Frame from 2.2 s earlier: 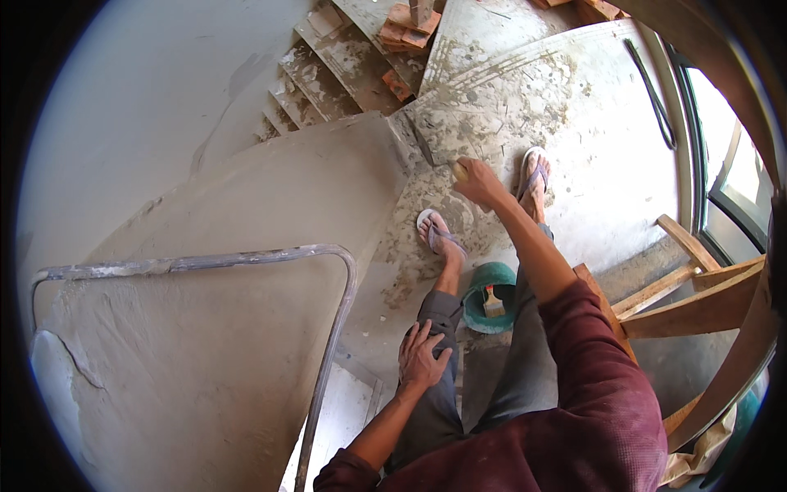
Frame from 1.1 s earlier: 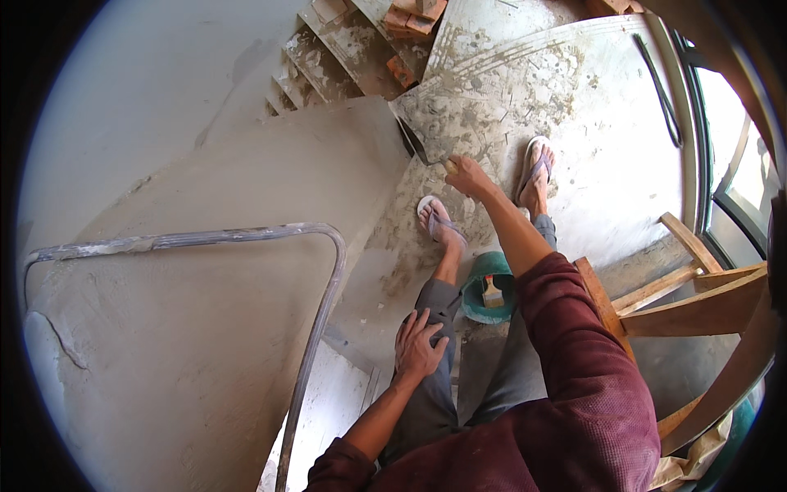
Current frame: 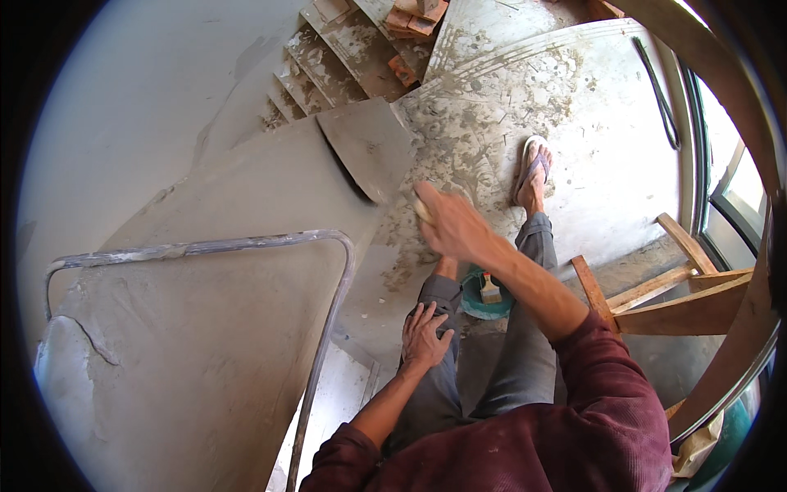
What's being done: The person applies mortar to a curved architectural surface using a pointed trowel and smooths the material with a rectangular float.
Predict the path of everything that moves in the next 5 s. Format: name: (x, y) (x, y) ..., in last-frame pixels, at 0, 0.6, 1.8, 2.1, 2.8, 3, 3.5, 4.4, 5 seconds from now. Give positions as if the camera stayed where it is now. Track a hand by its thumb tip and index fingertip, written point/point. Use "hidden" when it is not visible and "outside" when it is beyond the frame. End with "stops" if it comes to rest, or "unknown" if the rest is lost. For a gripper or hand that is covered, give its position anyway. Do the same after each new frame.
pointed trowel with wooden handle: (379, 175) (373, 189) (411, 170) (432, 153) (424, 153) (411, 164) (418, 138) (399, 139) (396, 131)
right hand: (432, 213)/(428, 195) (431, 221)/(430, 203) (449, 211)/(451, 198) (457, 190)/(461, 180) (451, 188)/(458, 182) (446, 204)/(451, 194) (446, 186)/(453, 174) (432, 172)/(432, 159) (430, 165)/(431, 151)

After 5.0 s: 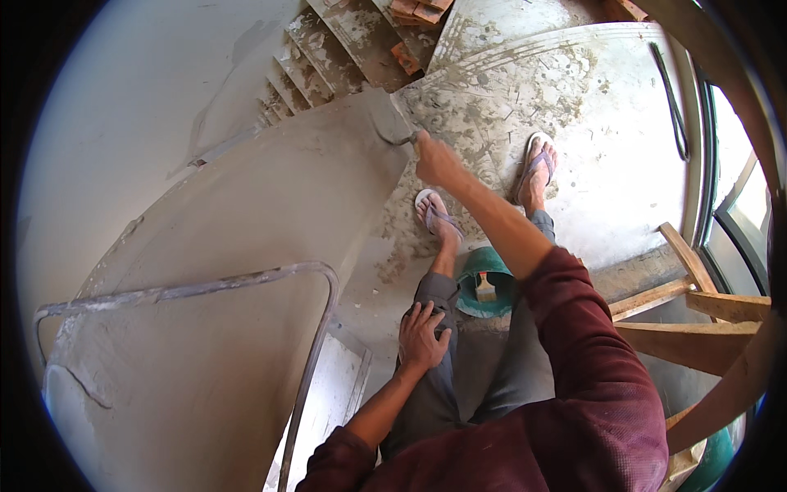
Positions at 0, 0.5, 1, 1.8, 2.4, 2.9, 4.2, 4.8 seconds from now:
pointed trowel with wooden handle: (392, 128) (435, 154) (380, 201) (427, 167) (439, 149) (433, 147) (416, 133) (481, 102)
right hand: (426, 164)/(428, 149) (458, 196)/(462, 184) (439, 226)/(435, 209) (458, 209)/(463, 194) (460, 186)/(465, 172) (457, 184)/(458, 171) (446, 153)/(446, 145) (472, 134)/(467, 133)

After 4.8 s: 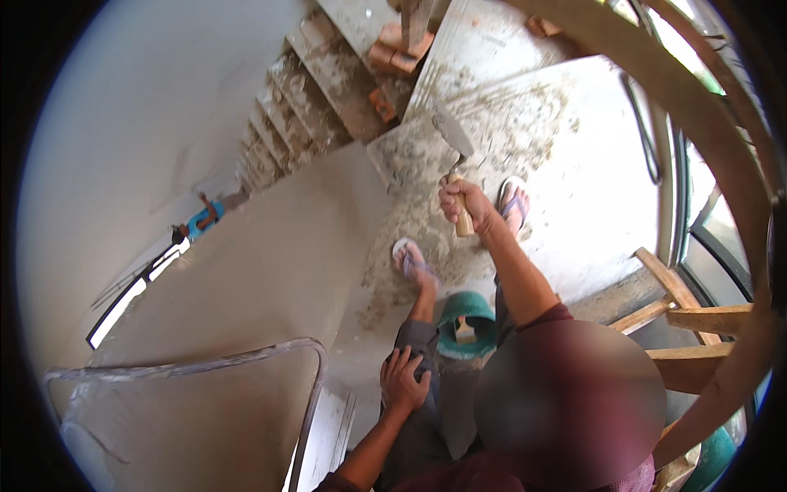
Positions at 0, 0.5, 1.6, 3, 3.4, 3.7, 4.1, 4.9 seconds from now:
pointed trowel with wooden handle: (457, 153) (491, 101) (384, 190) (468, 246) hidden hidden hidden hidden
left hand: (428, 373)/(420, 356) (435, 367)/(425, 350) (433, 372)/(424, 356) (438, 383)/(424, 357) (490, 422)/(474, 369) outside/(566, 482) unknown
right hand: (448, 185)/(444, 184) (466, 146)/(465, 153) (414, 225)/(415, 213) (495, 360)/(482, 326) unknown

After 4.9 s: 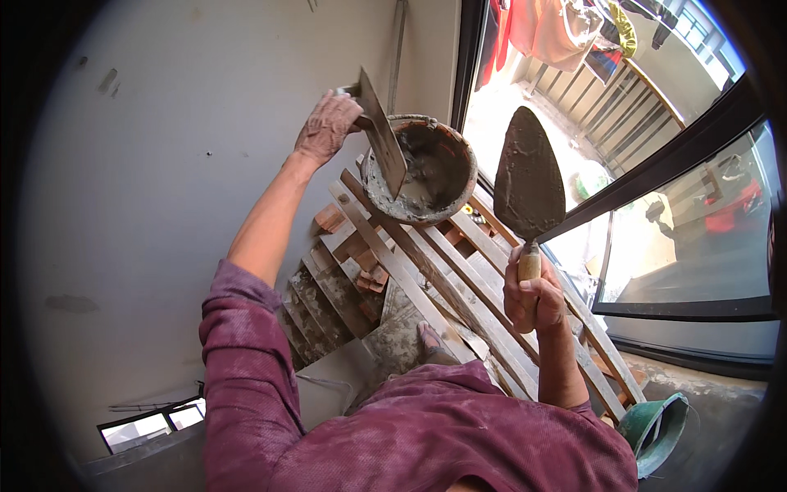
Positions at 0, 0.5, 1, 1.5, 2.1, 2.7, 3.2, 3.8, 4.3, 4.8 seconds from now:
pointed trowel with wooden handle: (529, 207) (431, 175) (379, 224) (441, 231) (423, 163) (504, 184) (456, 153) (421, 156) (416, 169) (420, 184)
rectangular plastering float: (379, 130) (343, 198) (373, 241) (377, 241) (360, 238) (363, 204) (371, 250) (346, 309) (349, 313) (348, 306)
left hand: (356, 122)/(358, 111) (316, 196)/(334, 176) (339, 254)/(358, 228) (336, 261)/(362, 234) (319, 247)/(353, 217) (341, 212)/(354, 186) (348, 258)/(360, 236) (352, 318)/(347, 300) (352, 319)/(350, 304) (359, 312)/(350, 292)
right hand: (527, 283)/(516, 259) (470, 222)/(471, 204) (470, 222)/(467, 215) (517, 230)/(522, 230) (457, 212)/(467, 205) (531, 228)/(539, 223) (490, 191)/(497, 183) (457, 149)/(464, 146) (444, 164)/(452, 162) (454, 174)/(471, 178)

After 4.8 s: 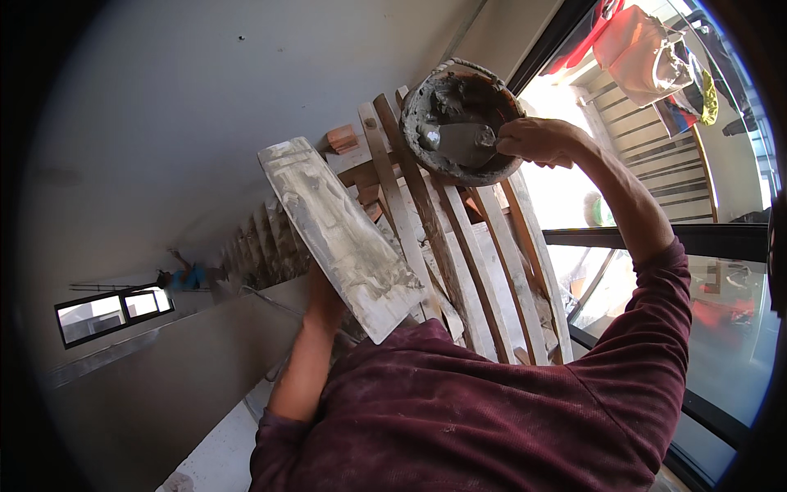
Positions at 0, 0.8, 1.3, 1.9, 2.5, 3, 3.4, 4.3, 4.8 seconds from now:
pointed trowel with wooden handle: (472, 140) (475, 161) (491, 108) (488, 148) (488, 148) (488, 148) (488, 148) hidden hidden
rectangular plastering float: (341, 239) (393, 180) (374, 187) (363, 322) (308, 318) (291, 318) (276, 320) (183, 355) (238, 321)
left hand: (353, 251)/(349, 225) (386, 184)/(416, 174) (374, 210)/(394, 185) (382, 332)/(386, 345) (334, 329)/(324, 327) (317, 319)/(304, 310) (296, 331)/(295, 319) (341, 392)/(345, 388) (383, 396)/(386, 394)
right hand: (505, 144)/(519, 155) (513, 192)/(513, 177) (534, 124)/(544, 124) (466, 306)/(461, 281) (338, 335)/(312, 334) (295, 300)/(273, 302) (288, 306)/(269, 310) (210, 320)/(199, 318) (258, 309)/(251, 312)

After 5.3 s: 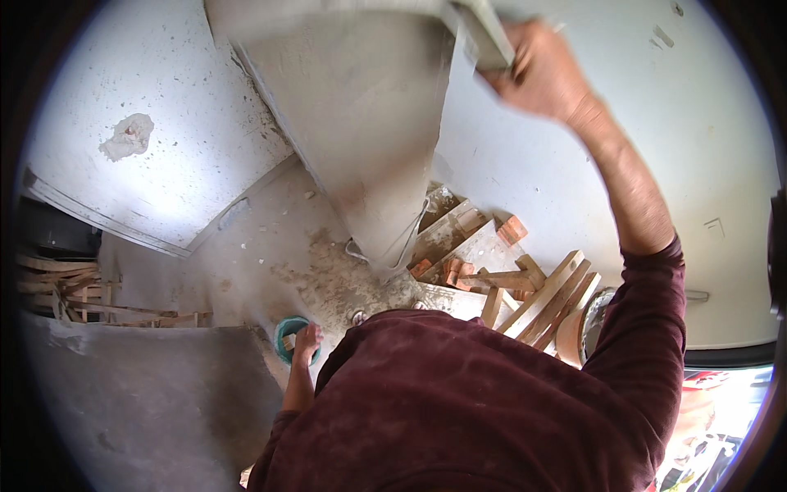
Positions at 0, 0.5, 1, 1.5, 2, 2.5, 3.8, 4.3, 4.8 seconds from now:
rectangular plastering float: (393, 12) (395, 172) (466, 111) (405, 224) (399, 158) (422, 221) (371, 72) outside (381, 125)
left hand: (312, 323)/(318, 328) (315, 354)/(318, 355) (316, 350)/(319, 351) (324, 344)/(327, 345) (332, 327)/(336, 330) (315, 332)/(320, 335) (323, 342)/(330, 352) (319, 324)/(325, 327) (330, 311)/(336, 316)
right hand: (489, 66)/(481, 60) (390, 253)/(387, 248) (446, 193)/(440, 191) (427, 239)/(419, 222) (456, 171)/(451, 167) (443, 235)/(432, 215) (414, 189)/(413, 177) (502, 120)/(503, 99) (451, 143)/(439, 127)

